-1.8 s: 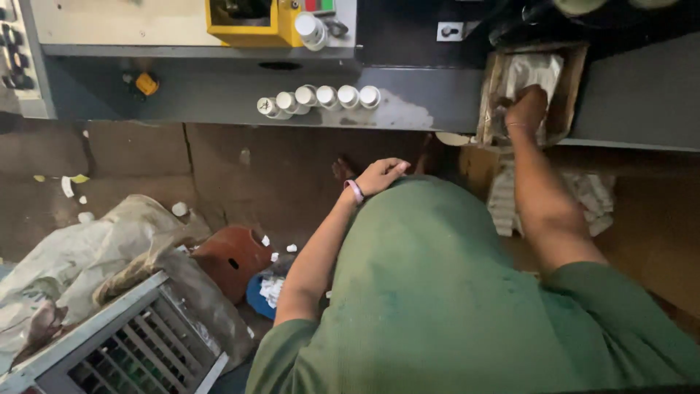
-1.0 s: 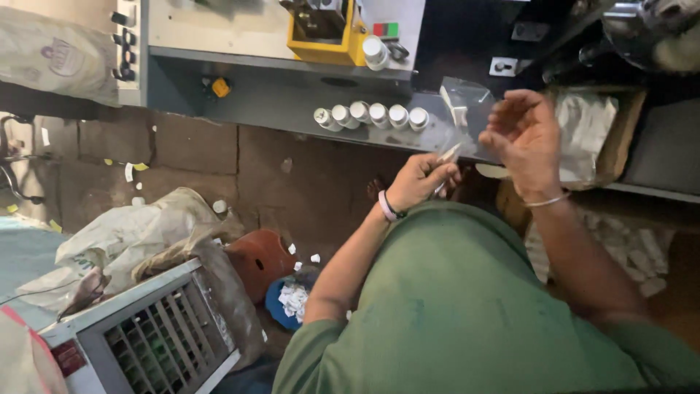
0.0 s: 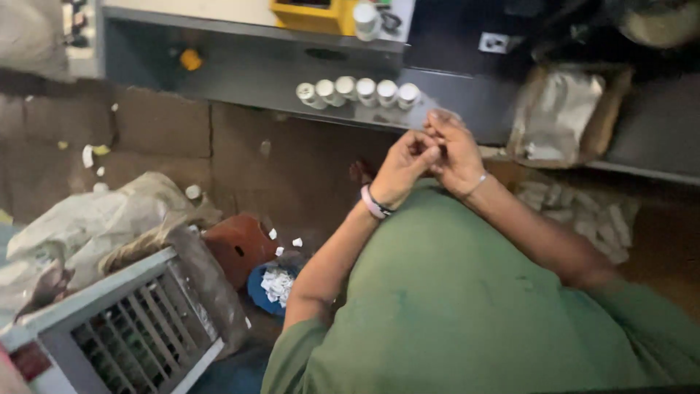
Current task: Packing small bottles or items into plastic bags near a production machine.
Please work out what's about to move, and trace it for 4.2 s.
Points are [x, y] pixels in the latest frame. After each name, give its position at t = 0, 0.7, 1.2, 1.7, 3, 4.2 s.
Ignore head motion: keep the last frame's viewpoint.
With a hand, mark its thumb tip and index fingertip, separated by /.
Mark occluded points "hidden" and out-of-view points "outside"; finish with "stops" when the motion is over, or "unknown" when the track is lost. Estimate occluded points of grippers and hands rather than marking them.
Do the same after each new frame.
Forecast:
clear plastic bag: hidden [558, 99] [441, 147] [410, 154] [368, 146] [441, 65]
left hand: [433, 151]/[434, 146] [418, 147]/[419, 149] [449, 129]/[451, 125] [404, 152]/[396, 149] [362, 143]/[356, 134] [403, 117]/[408, 122]
right hand: [436, 115]/[433, 118] [553, 109]/[558, 108] [437, 164]/[433, 164] [428, 133]/[420, 128] [372, 134]/[365, 126] [425, 98]/[421, 98]

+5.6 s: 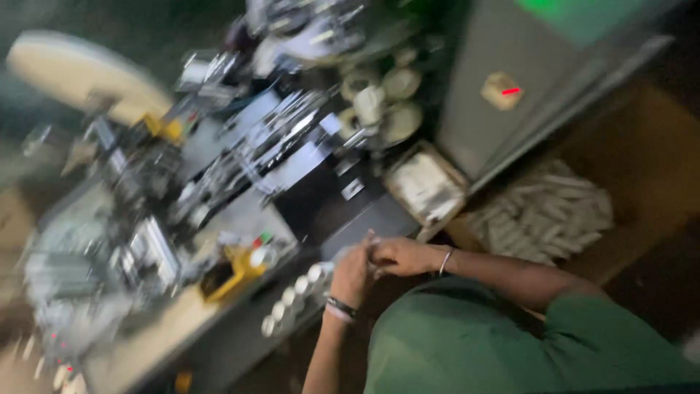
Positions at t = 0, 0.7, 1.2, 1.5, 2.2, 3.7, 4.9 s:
clear plastic bag: hidden hidden hidden hidden hidden [433, 163] [353, 288]
short stack of white paper cups: [261, 257] [261, 257] [261, 257] [261, 257] [321, 237] [320, 260] [320, 260]
short stack of white paper cups: hidden hidden hidden [297, 282] [311, 232] [318, 257] [318, 257]
left hand: [383, 270]/[366, 237] [402, 272]/[398, 277] [303, 306]/[306, 293] [285, 291]/[304, 263] [330, 332]/[357, 313] [353, 291]/[374, 286] [330, 281]/[342, 284]
right hand: [383, 272]/[379, 262] [410, 131]/[419, 112] unknown

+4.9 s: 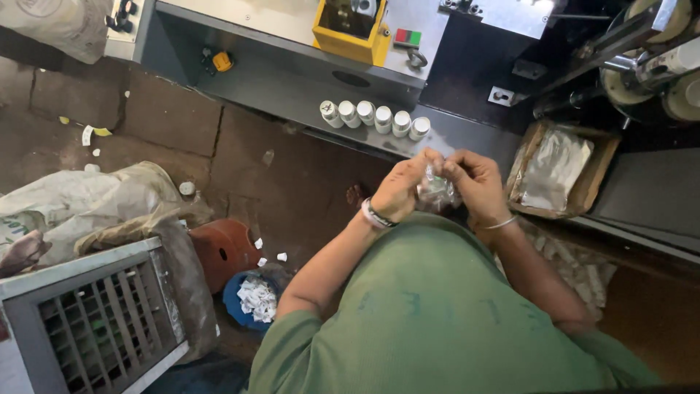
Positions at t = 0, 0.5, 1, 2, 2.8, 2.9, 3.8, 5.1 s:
clear plastic bag: [435, 188] [460, 232] [432, 135] [409, 137] hidden hidden hidden hidden
clear plastic bag: hidden hidden hidden hidden [569, 154] [568, 160] [462, 147] [413, 170]
short stack of white paper cups: [419, 130] [419, 130] [419, 130] [403, 139] hidden hidden hidden hidden
left hand: [429, 164]/[432, 175] [428, 199]/[431, 212] [416, 136]/[417, 137] [418, 156]/[410, 134] [451, 214]/[453, 198] [441, 212]/[440, 197] [456, 173]/[454, 181] [391, 158]/[396, 165]
right hand: [449, 165]/[447, 168] [490, 193]/[467, 210] [432, 118]/[430, 120] [465, 127]/[461, 126] [564, 157]/[572, 160] [560, 157]/[569, 162] [482, 142]/[495, 130] [420, 141]/[417, 148]

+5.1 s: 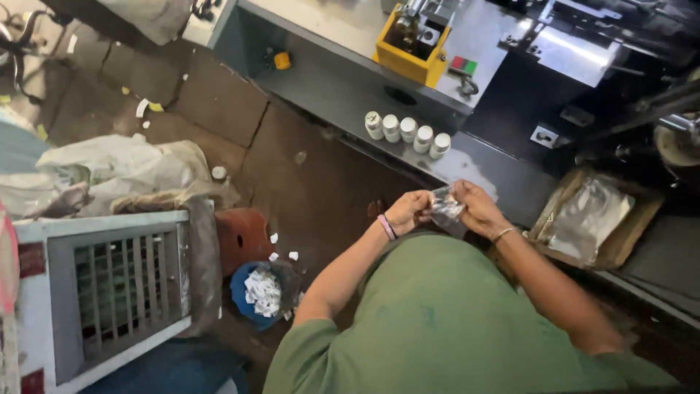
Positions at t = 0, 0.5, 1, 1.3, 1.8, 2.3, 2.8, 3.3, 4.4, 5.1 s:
clear plastic bag: [445, 207] [440, 207] [432, 207] [550, 172] outside hidden hidden hidden hidden hidden
clear plastic bag: hidden hidden hidden hidden hidden [612, 216] [639, 214] [560, 199] [522, 203] [458, 174]
stack of white paper cups: [440, 146] [440, 210] [431, 210] [550, 173] outside hidden hidden hidden hidden hidden
left hand: [428, 191]/[432, 199] [434, 199]/[435, 200] [484, 173]/[489, 172] [536, 194]/[548, 174] [544, 275]/[566, 266] [506, 235]/[506, 224] [504, 216]/[503, 204] [553, 220]/[547, 206] [507, 198]/[501, 212] [436, 163]/[439, 165]
right hand: [458, 181]/[454, 187] [451, 196]/[450, 197] [448, 210]/[450, 206] [623, 201]/[607, 203] [586, 277]/[585, 273] [602, 214]/[612, 220] [627, 222]/[624, 222] [563, 207]/[572, 208] [542, 190]/[531, 203] [464, 155]/[456, 154]

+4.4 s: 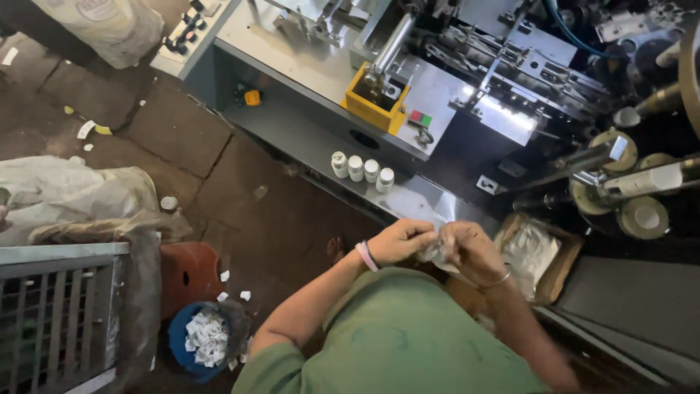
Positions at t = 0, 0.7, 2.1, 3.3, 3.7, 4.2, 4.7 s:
clear plastic bag: [442, 235] [396, 203] [460, 213] hidden hidden hidden hidden
stack of white paper cups: [385, 180] [385, 180] [456, 214] hidden hidden hidden hidden
left hand: [429, 230]/[424, 243] [376, 191]/[380, 194] [427, 218]/[462, 200] [347, 207]/[346, 206] [355, 164]/[338, 140] [355, 166]/[338, 147] [359, 121]/[372, 113]
right hand: [458, 224]/[450, 236] [402, 186]/[395, 184] [442, 225]/[450, 223] [363, 157]/[370, 138] [391, 193]/[396, 189] [633, 165]/[695, 175] [510, 109]/[562, 71]

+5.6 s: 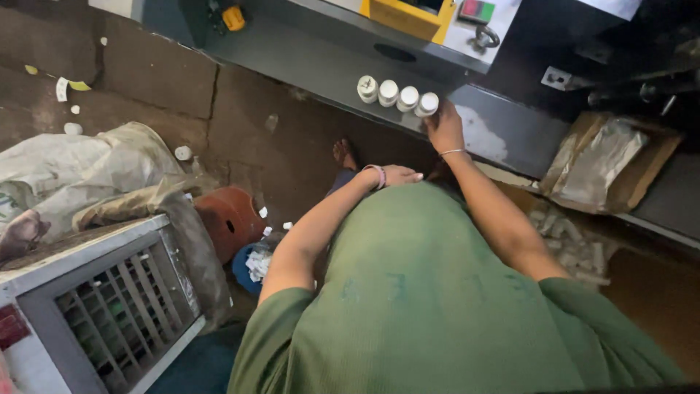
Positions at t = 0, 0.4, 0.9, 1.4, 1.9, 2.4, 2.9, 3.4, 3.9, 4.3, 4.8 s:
clear plastic bag: hidden hidden hidden hidden hidden [628, 134] [585, 155] [642, 141] [551, 100] [545, 127] [503, 131]
short stack of white paper cups: hidden hidden hidden hidden [446, 90] [461, 93] stops
left hand: [422, 177]/[419, 177] [444, 177]/[436, 183] [463, 175]/[448, 178] [438, 173]/[429, 173] [433, 172]/[427, 169] [452, 165]/[434, 172] [455, 160]/[446, 155] [469, 151]/[464, 146] [502, 134]/[496, 148] [486, 153]/[486, 162] [507, 117]/[511, 106]
right hand: [427, 116]/[438, 99] [551, 143]/[553, 136] outside outside [437, 104]/[454, 76] [618, 141]/[621, 140] [588, 153]/[590, 150] [631, 163]/[627, 156] [561, 109]/[593, 104] [605, 101]/[606, 95] [511, 113]/[507, 115]

